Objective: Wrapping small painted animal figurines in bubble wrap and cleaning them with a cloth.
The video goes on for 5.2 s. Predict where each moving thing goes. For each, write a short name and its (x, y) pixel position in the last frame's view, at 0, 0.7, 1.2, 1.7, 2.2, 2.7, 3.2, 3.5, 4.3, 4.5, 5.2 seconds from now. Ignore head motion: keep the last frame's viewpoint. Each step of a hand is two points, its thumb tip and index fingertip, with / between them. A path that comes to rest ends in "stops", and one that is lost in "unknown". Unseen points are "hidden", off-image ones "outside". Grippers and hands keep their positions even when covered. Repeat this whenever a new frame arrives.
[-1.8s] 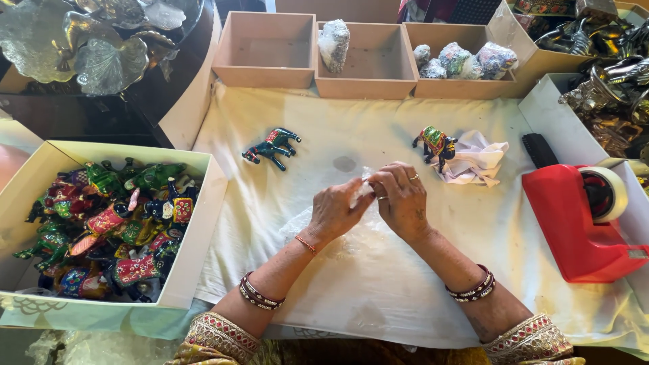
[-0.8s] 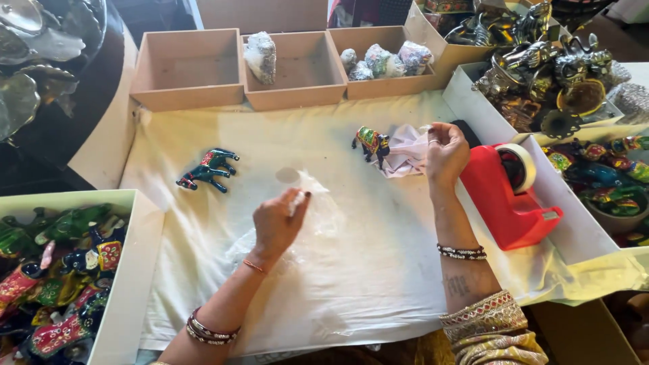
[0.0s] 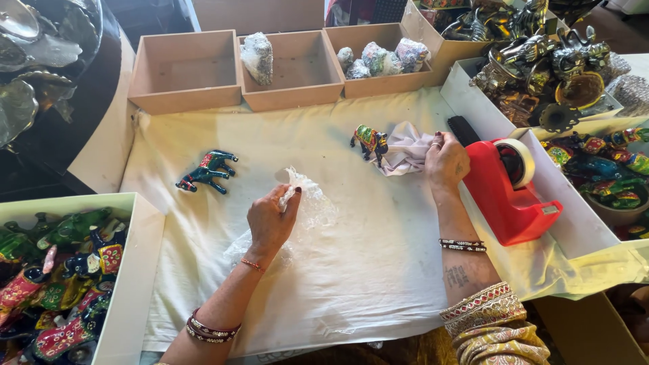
clear bubble wrap sheet: (302, 211) (304, 213) (307, 214) (307, 215) (306, 209) (321, 202) (322, 197) (315, 200) (318, 193) (320, 193) (319, 216)
painted elephant figurine with green and yellow saddle: (369, 142) (367, 141) (403, 133) (417, 135) stops
left hand: (299, 190)/(290, 186) (300, 191)/(292, 187) (302, 192)/(293, 188) (304, 193)/(296, 189) (299, 190)/(291, 183) (284, 188)/(281, 172) (315, 228)/(306, 193) (294, 209)/(283, 179) (331, 241)/(332, 218) (337, 232)/(337, 218) (305, 210)/(297, 184)
right hand: (436, 136)/(437, 136) (355, 158)/(379, 125) (408, 144)/(415, 125) (358, 148)/(370, 129) (336, 202)/(320, 178) (355, 168)/(364, 159) (319, 210)/(316, 184) (330, 188)/(335, 164) (328, 188)/(326, 170) (336, 182)/(337, 167) (309, 237)/(303, 200)

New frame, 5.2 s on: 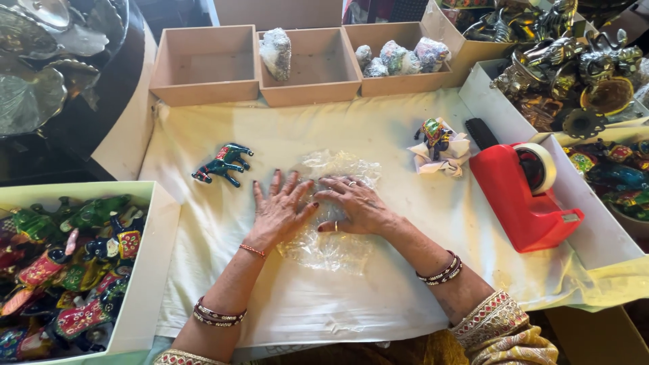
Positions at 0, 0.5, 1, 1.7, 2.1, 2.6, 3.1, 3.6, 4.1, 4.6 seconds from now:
clear bubble wrap sheet: (331, 213) (333, 219) (340, 214) (338, 217) (325, 226) (319, 206) (325, 207) (327, 206) (330, 203) (333, 210)
painted elephant figurine with green and yellow saddle: (434, 135) (434, 135) (434, 134) (345, 156) (321, 193) (312, 206) (325, 201) (328, 204) stops
left hand: (316, 207)/(309, 180) (330, 208)/(332, 178) (332, 226)/(332, 196) (310, 205)/(314, 173) (297, 192)/(297, 172) (295, 195)/(295, 174) (297, 195)/(293, 173) (294, 191)/(289, 169) (321, 205)/(324, 192) (322, 204)/(317, 176)
right hand: (320, 233)/(315, 196) (330, 211)/(331, 179) (437, 134)/(453, 120) (365, 158)/(366, 148) (345, 202)/(337, 191) (319, 226)/(325, 197) (339, 220)/(325, 192) (347, 218)/(327, 197) (361, 163)/(378, 146) (351, 166)/(354, 155)

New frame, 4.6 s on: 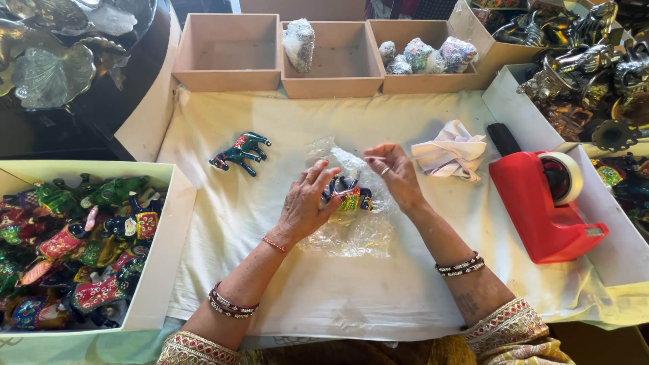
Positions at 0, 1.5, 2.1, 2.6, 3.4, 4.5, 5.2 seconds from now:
clear bubble wrap sheet: (350, 205) (347, 208) (352, 209) (347, 194) (334, 192) (342, 186) (336, 188)
left hand: (340, 198)/(337, 169) (344, 199)/(332, 196) (345, 266)/(342, 230) (332, 190)/(330, 183) (313, 166)/(285, 144) (345, 202)/(348, 189) (338, 190)/(315, 196)
right hand: (372, 161)/(375, 151) (351, 199)/(349, 177) (356, 206)/(341, 190) (357, 199)/(343, 185) (354, 188)/(352, 183) (358, 191)/(352, 184) (354, 187)/(354, 180)

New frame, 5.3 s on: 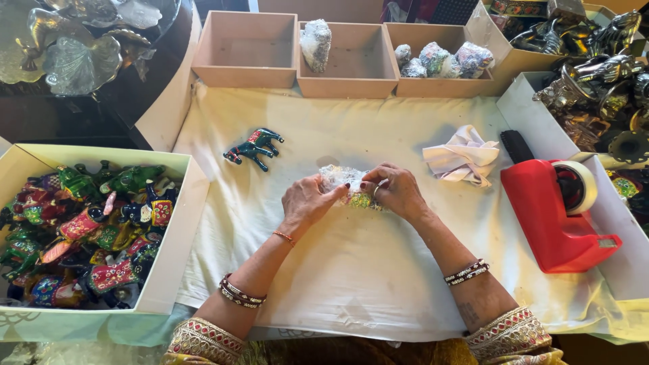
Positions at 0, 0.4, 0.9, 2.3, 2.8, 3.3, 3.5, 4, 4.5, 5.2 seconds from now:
clear bubble wrap sheet: (347, 187) (352, 187) (343, 189) (349, 189) (344, 190) (348, 192) (349, 193) (349, 192) (349, 186) (329, 168)
painted elephant figurine with green and yellow saddle: (357, 196) (358, 195) (344, 195) (348, 190) (343, 188) (345, 187) (347, 187) (347, 186) (346, 184) (327, 172)
left hand: (348, 188)/(330, 190) (342, 186)/(327, 182) (332, 175)/(310, 150) (338, 195)/(353, 183) (346, 184)/(336, 170) (351, 190)/(341, 174) (353, 194)/(343, 173) (353, 191)/(335, 174) (349, 186)/(332, 169) (337, 172)/(325, 164)
right hand: (364, 184)/(365, 179) (364, 186)/(366, 165) (351, 191)/(359, 171) (361, 187)/(357, 175) (356, 189)/(351, 180) (383, 170)/(377, 161) (363, 177)/(352, 180) (358, 187)/(351, 183) (377, 165)/(370, 162) (349, 193)/(341, 174)

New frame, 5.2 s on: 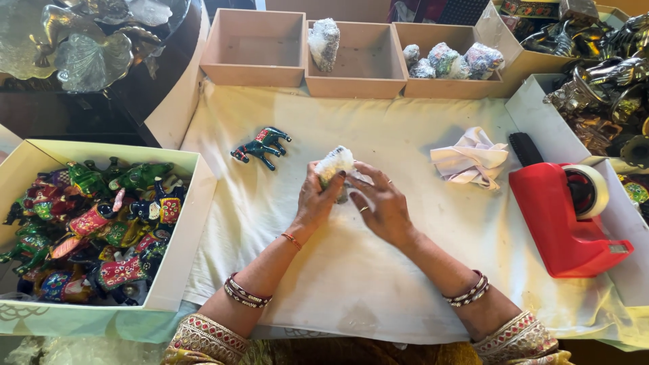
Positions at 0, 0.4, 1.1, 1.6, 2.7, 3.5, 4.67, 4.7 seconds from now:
clear bubble wrap sheet: (335, 169) (329, 168) (345, 177) (351, 175) (359, 183) (358, 177) (357, 182) (357, 183)
painted elephant figurine with green and yellow saddle: (333, 173) (329, 174) (343, 181) (349, 179) (354, 187) (351, 184) stops
left hand: (342, 173)/(331, 165) (326, 164)/(326, 158) (347, 178)/(343, 172) (352, 182)/(346, 164) (367, 216)/(360, 166) (356, 196)/(354, 184) (354, 200)/(353, 190) (354, 199)/(353, 191)
right hand: (355, 194)/(347, 175) (354, 209)/(342, 181) (348, 208)/(351, 201) (353, 199)/(371, 178) (363, 199)/(364, 164) (384, 176)/(378, 167) (614, 226)/(620, 224) (611, 227)/(617, 224)

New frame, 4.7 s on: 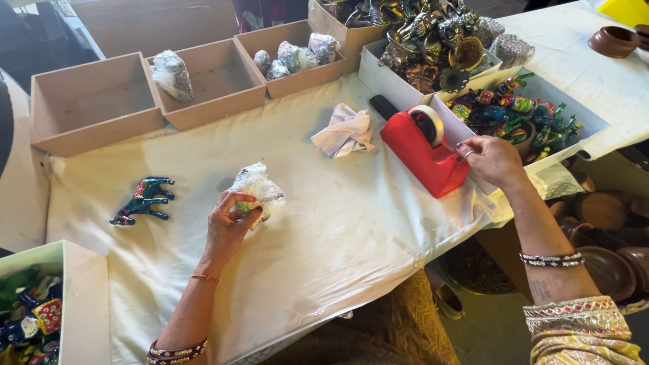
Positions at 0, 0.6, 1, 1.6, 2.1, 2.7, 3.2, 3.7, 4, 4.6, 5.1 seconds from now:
strip of clear tape: hidden (451, 148) (453, 140) (457, 148) (460, 159) (463, 160) (471, 161) (353, 183) (270, 198) (268, 199) (278, 190)
right hand: (462, 148)/(466, 145) (459, 152)/(460, 154) (461, 147)/(460, 148) (468, 155)/(467, 146) (467, 165)/(469, 162) (469, 163)/(467, 166) (472, 163)/(472, 169) (369, 196)/(363, 192) (271, 194)/(275, 201) (264, 201)/(282, 212) (290, 177)/(290, 197)

